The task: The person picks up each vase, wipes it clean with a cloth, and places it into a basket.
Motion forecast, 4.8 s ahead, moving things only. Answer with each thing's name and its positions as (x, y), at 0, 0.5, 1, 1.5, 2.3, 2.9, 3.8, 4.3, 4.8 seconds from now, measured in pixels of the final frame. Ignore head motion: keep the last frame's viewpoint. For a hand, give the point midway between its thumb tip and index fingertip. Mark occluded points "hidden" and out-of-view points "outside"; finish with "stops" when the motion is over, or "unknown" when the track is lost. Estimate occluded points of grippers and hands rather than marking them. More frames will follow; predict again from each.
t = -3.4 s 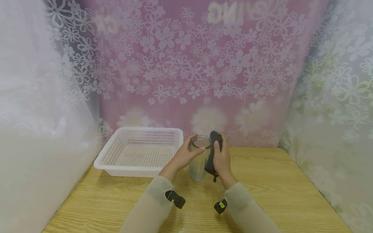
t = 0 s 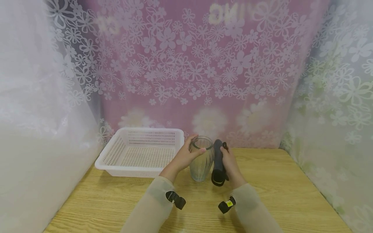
dark gray folded cloth: (219, 163) (220, 155) (216, 150) (212, 151) (212, 152) (213, 157) (213, 166) (212, 171) (211, 173)
right hand: (227, 145) (232, 136) (227, 134) (221, 137) (222, 137) (224, 139) (222, 144) (221, 149) (219, 153)

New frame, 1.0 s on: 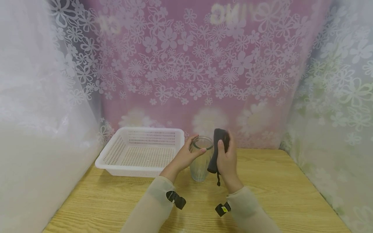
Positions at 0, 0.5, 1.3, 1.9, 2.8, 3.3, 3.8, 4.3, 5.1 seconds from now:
dark gray folded cloth: (217, 150) (212, 151) (212, 153) (213, 157) (213, 166) (212, 171) (211, 174) (211, 175) (215, 172)
right hand: (228, 134) (221, 137) (222, 137) (224, 139) (223, 145) (221, 149) (219, 153) (216, 154) (222, 154)

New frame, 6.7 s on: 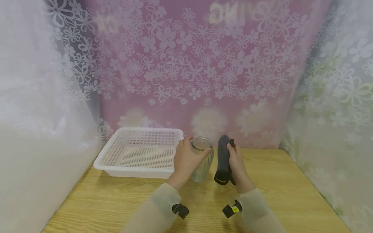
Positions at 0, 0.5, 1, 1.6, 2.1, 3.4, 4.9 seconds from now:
dark gray folded cloth: (223, 160) (223, 160) (222, 157) (214, 151) (209, 152) (214, 154) (214, 168)
right hand: (234, 141) (234, 140) (233, 137) (223, 135) (218, 137) (222, 135) (219, 147)

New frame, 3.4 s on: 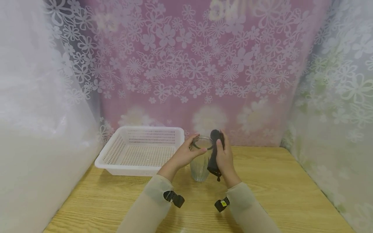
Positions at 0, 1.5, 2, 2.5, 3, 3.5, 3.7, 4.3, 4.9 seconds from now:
dark gray folded cloth: (214, 153) (215, 167) (214, 171) (213, 174) (213, 174) (218, 169) (220, 165) (222, 156) (215, 151)
right hand: (223, 134) (220, 145) (217, 149) (216, 151) (216, 152) (224, 149) (227, 146) (232, 135) (224, 134)

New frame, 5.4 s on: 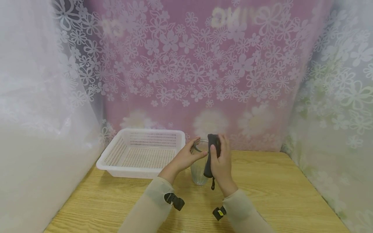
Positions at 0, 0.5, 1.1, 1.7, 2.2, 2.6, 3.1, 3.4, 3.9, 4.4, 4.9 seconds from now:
dark gray folded cloth: (211, 155) (212, 155) (215, 158) (215, 166) (214, 174) (213, 177) (213, 179) (214, 179) (218, 177) (222, 170) (223, 163)
right hand: (219, 139) (220, 138) (223, 140) (224, 146) (221, 151) (218, 153) (217, 156) (217, 157) (221, 155) (226, 149) (229, 141)

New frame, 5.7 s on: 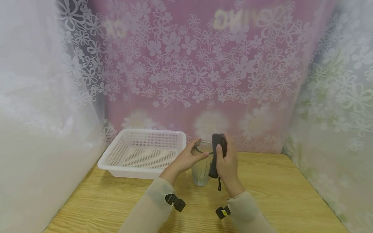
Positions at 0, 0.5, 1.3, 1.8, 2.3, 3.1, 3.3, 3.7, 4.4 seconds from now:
dark gray folded cloth: (216, 155) (212, 155) (214, 156) (217, 162) (217, 167) (215, 177) (214, 178) (214, 179) (218, 175)
right hand: (224, 138) (221, 139) (224, 139) (227, 142) (226, 147) (221, 154) (219, 157) (218, 158) (225, 155)

